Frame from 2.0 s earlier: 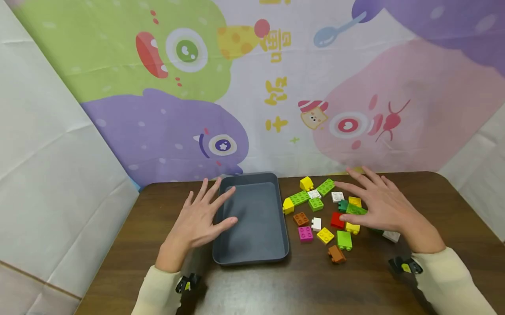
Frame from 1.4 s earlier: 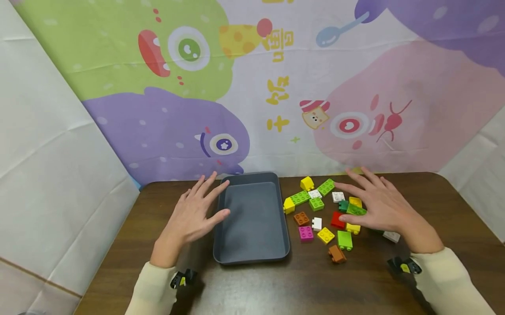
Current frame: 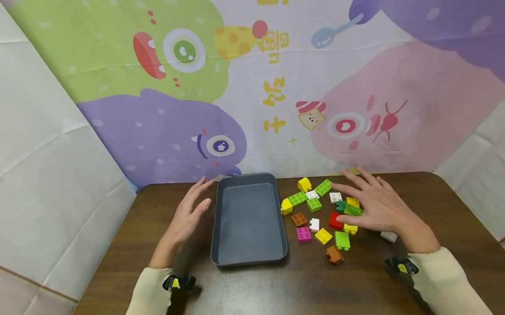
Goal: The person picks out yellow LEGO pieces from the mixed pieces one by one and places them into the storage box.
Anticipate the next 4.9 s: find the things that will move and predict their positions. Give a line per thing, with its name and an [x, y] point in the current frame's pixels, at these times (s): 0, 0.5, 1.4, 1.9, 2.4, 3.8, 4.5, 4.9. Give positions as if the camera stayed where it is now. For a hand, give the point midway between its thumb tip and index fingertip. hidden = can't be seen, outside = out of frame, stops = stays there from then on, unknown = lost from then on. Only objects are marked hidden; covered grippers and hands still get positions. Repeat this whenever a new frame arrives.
left hand: [212, 189] [218, 194] [220, 200] [219, 200] [220, 204] stops

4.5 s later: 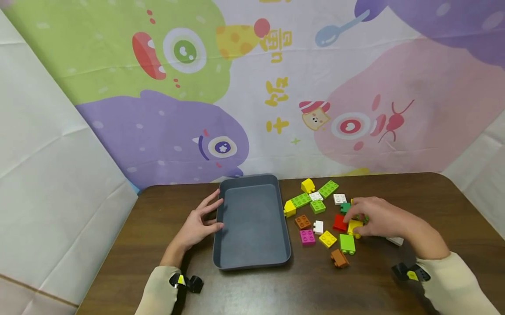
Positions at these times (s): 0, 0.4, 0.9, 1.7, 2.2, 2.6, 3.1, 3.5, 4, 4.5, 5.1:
yellow LEGO brick: [355, 228] [355, 228] [356, 227] [358, 226] [359, 223] [354, 215] [354, 212] [349, 212] [352, 200] [346, 202] [335, 192]
right hand: [341, 227] [342, 231] [343, 232] [345, 230] [345, 225] [340, 219] [339, 215] [336, 216] [337, 205] [331, 205] [323, 195]

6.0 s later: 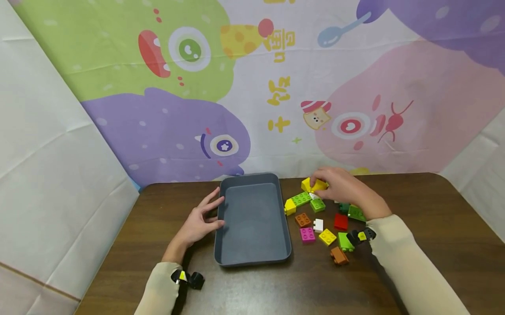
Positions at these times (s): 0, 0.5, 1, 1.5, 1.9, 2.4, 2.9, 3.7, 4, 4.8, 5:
yellow LEGO brick: [319, 186] [308, 182] [301, 181] [288, 181] [280, 180] [274, 174] [269, 174] [262, 182] [264, 186] [263, 197] [263, 197]
right hand: [307, 190] [298, 186] [292, 185] [280, 185] [272, 184] [267, 179] [263, 178] [257, 184] [258, 188] [259, 197] [259, 197]

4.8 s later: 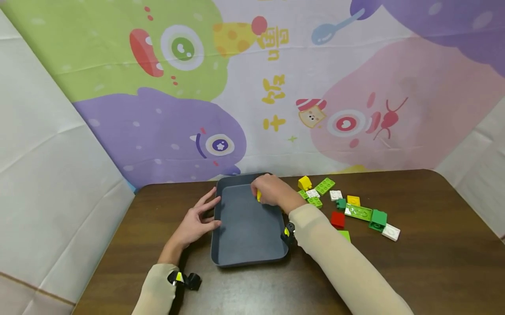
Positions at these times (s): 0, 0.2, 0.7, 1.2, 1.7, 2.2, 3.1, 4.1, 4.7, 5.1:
right hand: [256, 196] [256, 197] [256, 197] [253, 199] [253, 199] [253, 198] [254, 187] [262, 181] [274, 177] [281, 177]

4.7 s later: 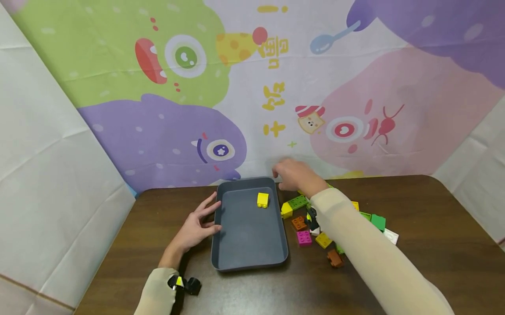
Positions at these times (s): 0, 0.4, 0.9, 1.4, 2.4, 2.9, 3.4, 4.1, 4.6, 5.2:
right hand: [274, 181] [281, 181] [288, 181] [292, 180] [294, 186] [294, 188] [294, 194] stops

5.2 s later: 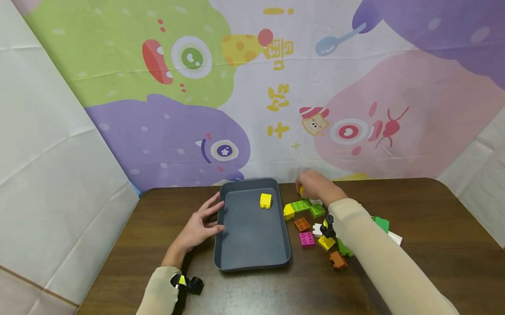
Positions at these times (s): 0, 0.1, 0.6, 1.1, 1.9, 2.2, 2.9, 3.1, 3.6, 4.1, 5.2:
yellow LEGO brick: [302, 190] [302, 189] [300, 186] [299, 183] [300, 180] [299, 181] [293, 184] [289, 185] [283, 185] [280, 185] [266, 191]
right hand: [296, 194] [296, 193] [294, 189] [294, 186] [295, 183] [293, 185] [287, 187] [284, 188] [279, 188] [276, 187] [263, 193]

